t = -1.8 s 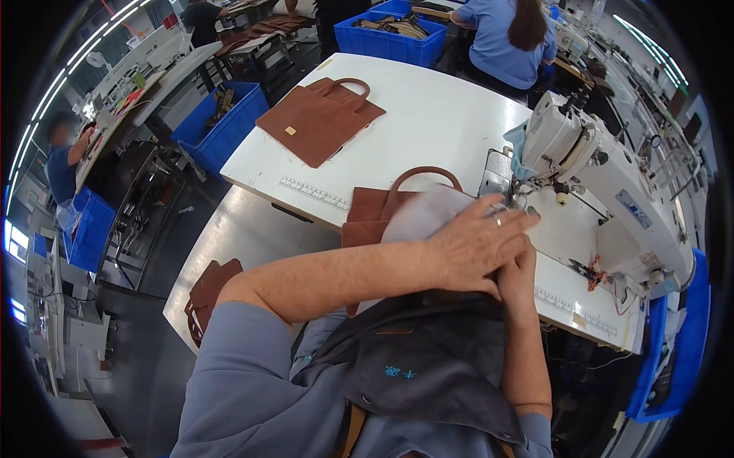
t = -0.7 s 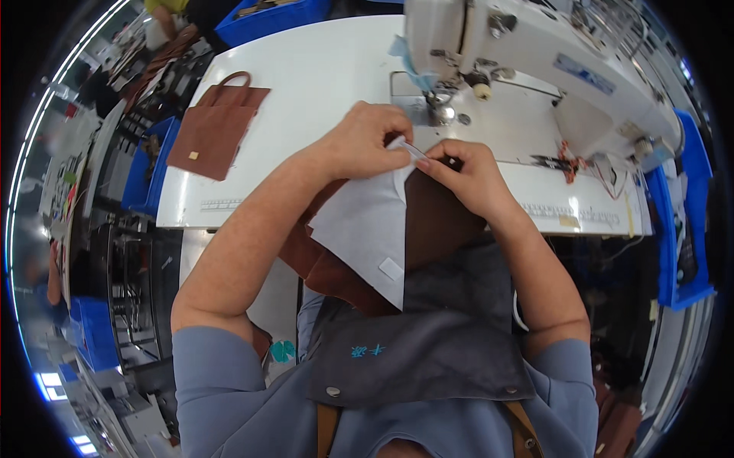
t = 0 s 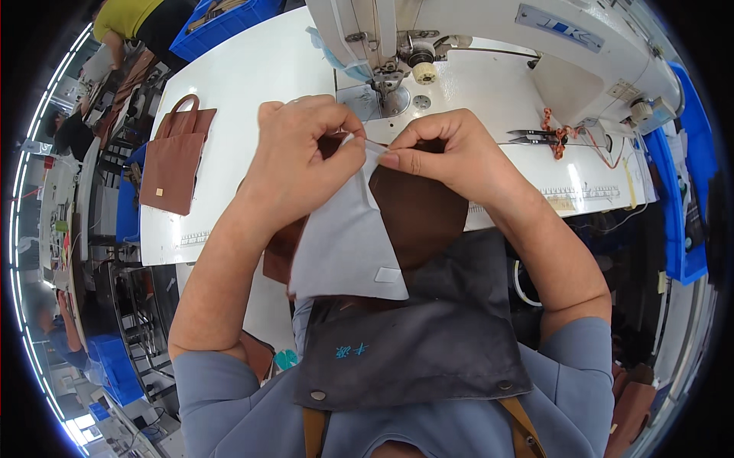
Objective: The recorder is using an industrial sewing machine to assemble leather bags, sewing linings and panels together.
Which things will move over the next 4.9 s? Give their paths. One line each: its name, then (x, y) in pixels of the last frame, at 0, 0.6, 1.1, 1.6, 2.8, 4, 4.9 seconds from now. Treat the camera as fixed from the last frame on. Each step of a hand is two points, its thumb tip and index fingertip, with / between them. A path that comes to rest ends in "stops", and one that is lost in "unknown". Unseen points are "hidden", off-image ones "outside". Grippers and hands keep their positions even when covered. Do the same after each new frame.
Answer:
brown leather bag panel with grey lining: (367, 223) (356, 314) (353, 264) (380, 215) (351, 197) (330, 159) (326, 136)
left hand: (350, 146)/(343, 141) (314, 262)/(308, 257) (322, 189)/(316, 187) (387, 128)/(388, 122) (363, 153)/(376, 119) (347, 126)/(376, 100) (377, 131)/(379, 110)
right hand: (383, 164)/(390, 166) (372, 271)/(395, 259) (369, 201)/(387, 184) (414, 143)/(411, 135) (401, 154)/(389, 133) (384, 148)/(383, 119) (399, 131)/(399, 116)

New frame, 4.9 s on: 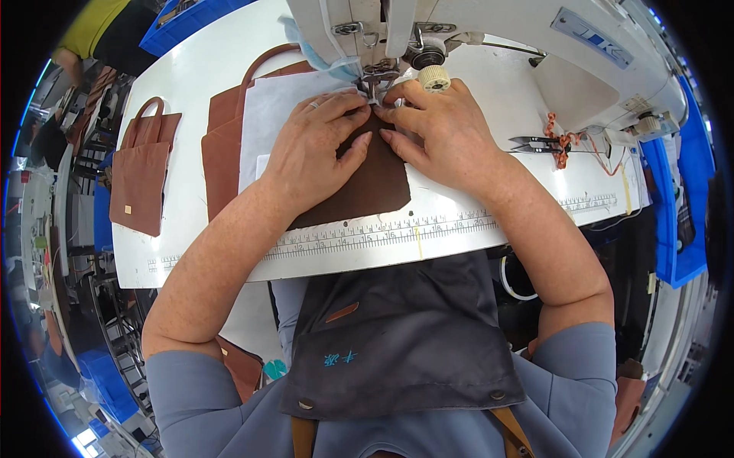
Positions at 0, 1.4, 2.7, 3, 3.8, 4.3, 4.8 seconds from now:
brown leather bag panel with grey lining: (304, 143) (294, 95) (281, 224) (281, 240) (170, 419) (173, 392) (181, 377)
left hand: (363, 136)/(366, 111) (359, 127)/(353, 88) (242, 146)/(228, 125) (223, 154)/(217, 143) (129, 380)/(114, 353) (134, 370)/(133, 361) (150, 360)/(158, 354)
right hand: (389, 136)/(388, 117) (394, 130)/(387, 111) (374, 205)/(354, 167) (376, 204)/(357, 161) (394, 181)/(371, 153) (396, 169)/(374, 141) (399, 166)/(377, 139)

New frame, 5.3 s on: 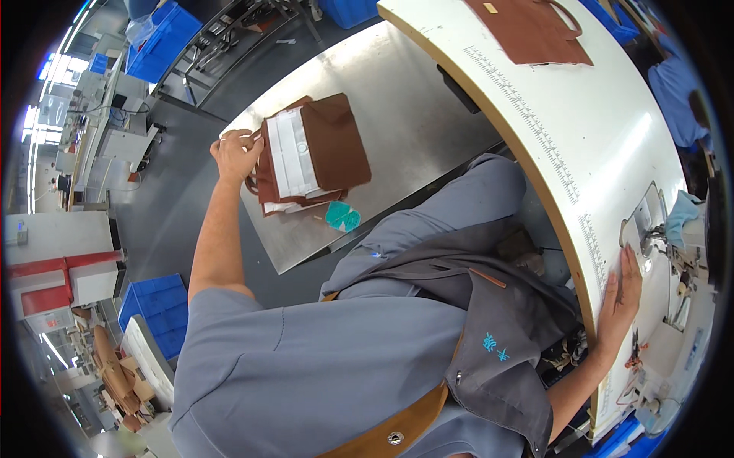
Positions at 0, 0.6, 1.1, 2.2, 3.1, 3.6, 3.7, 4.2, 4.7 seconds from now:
brown leather bag panel with grey lining: (310, 149) (430, 221) stops
brown leather bag panel with grey lining: (530, 29) (518, 23) (558, 134) (545, 219) (548, 222) (553, 235) (568, 242) (606, 333) (606, 342)
left hand: (259, 143)/(251, 148) (548, 34)/(544, 19) (570, 213)/(597, 182) (586, 173)/(585, 148) (603, 195)/(616, 185) (604, 203)/(600, 198) (617, 220)/(613, 213) (582, 314)/(598, 294) (603, 321)/(615, 312)
right hand: (617, 274)/(625, 251) (601, 276)/(614, 255) (604, 246)/(621, 218) (605, 227)/(605, 211) (604, 236)/(602, 220) (617, 237)/(620, 228) (622, 241)/(620, 239) (597, 366)/(636, 347) (599, 356)/(630, 353)

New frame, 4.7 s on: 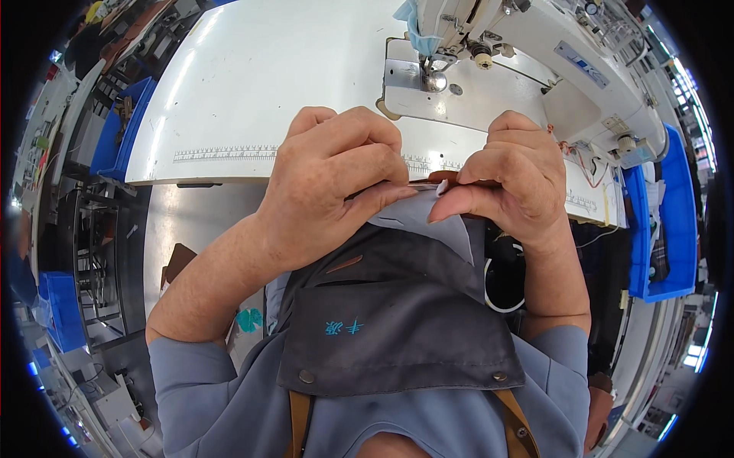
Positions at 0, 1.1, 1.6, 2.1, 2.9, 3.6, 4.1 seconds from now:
brown leather bag panel with grey lining: (419, 212) (411, 193) (401, 183) (395, 179) (392, 185) (399, 176) (396, 176)
left hand: (403, 199)/(389, 184) (396, 171)/(387, 169) (387, 162)/(382, 156) (380, 163)/(372, 156) (384, 169)/(367, 157) (390, 142)/(379, 138) (411, 105)/(404, 81)
right hand: (433, 228)/(468, 180) (449, 166)/(485, 134) (426, 157)/(437, 146) (426, 164)/(432, 158) (432, 169)/(441, 171) (437, 148)/(445, 148) (439, 107)/(438, 96)

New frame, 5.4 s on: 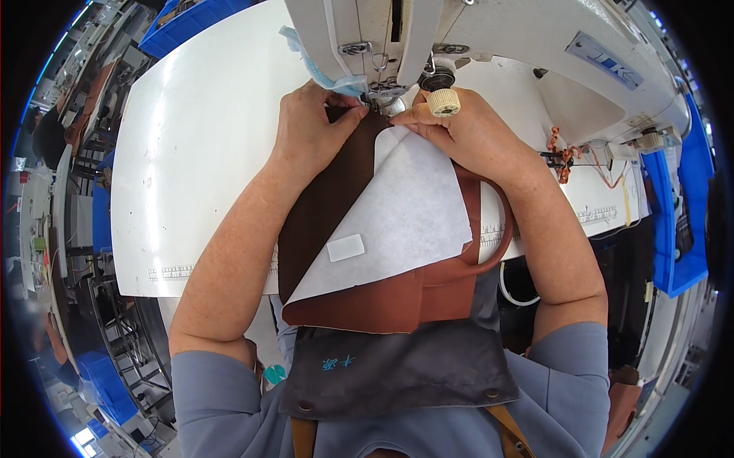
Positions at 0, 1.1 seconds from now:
left hand: (361, 112)/(345, 100) (398, 189)/(385, 134)
right hand: (407, 129)/(401, 122) (405, 116)/(406, 107)

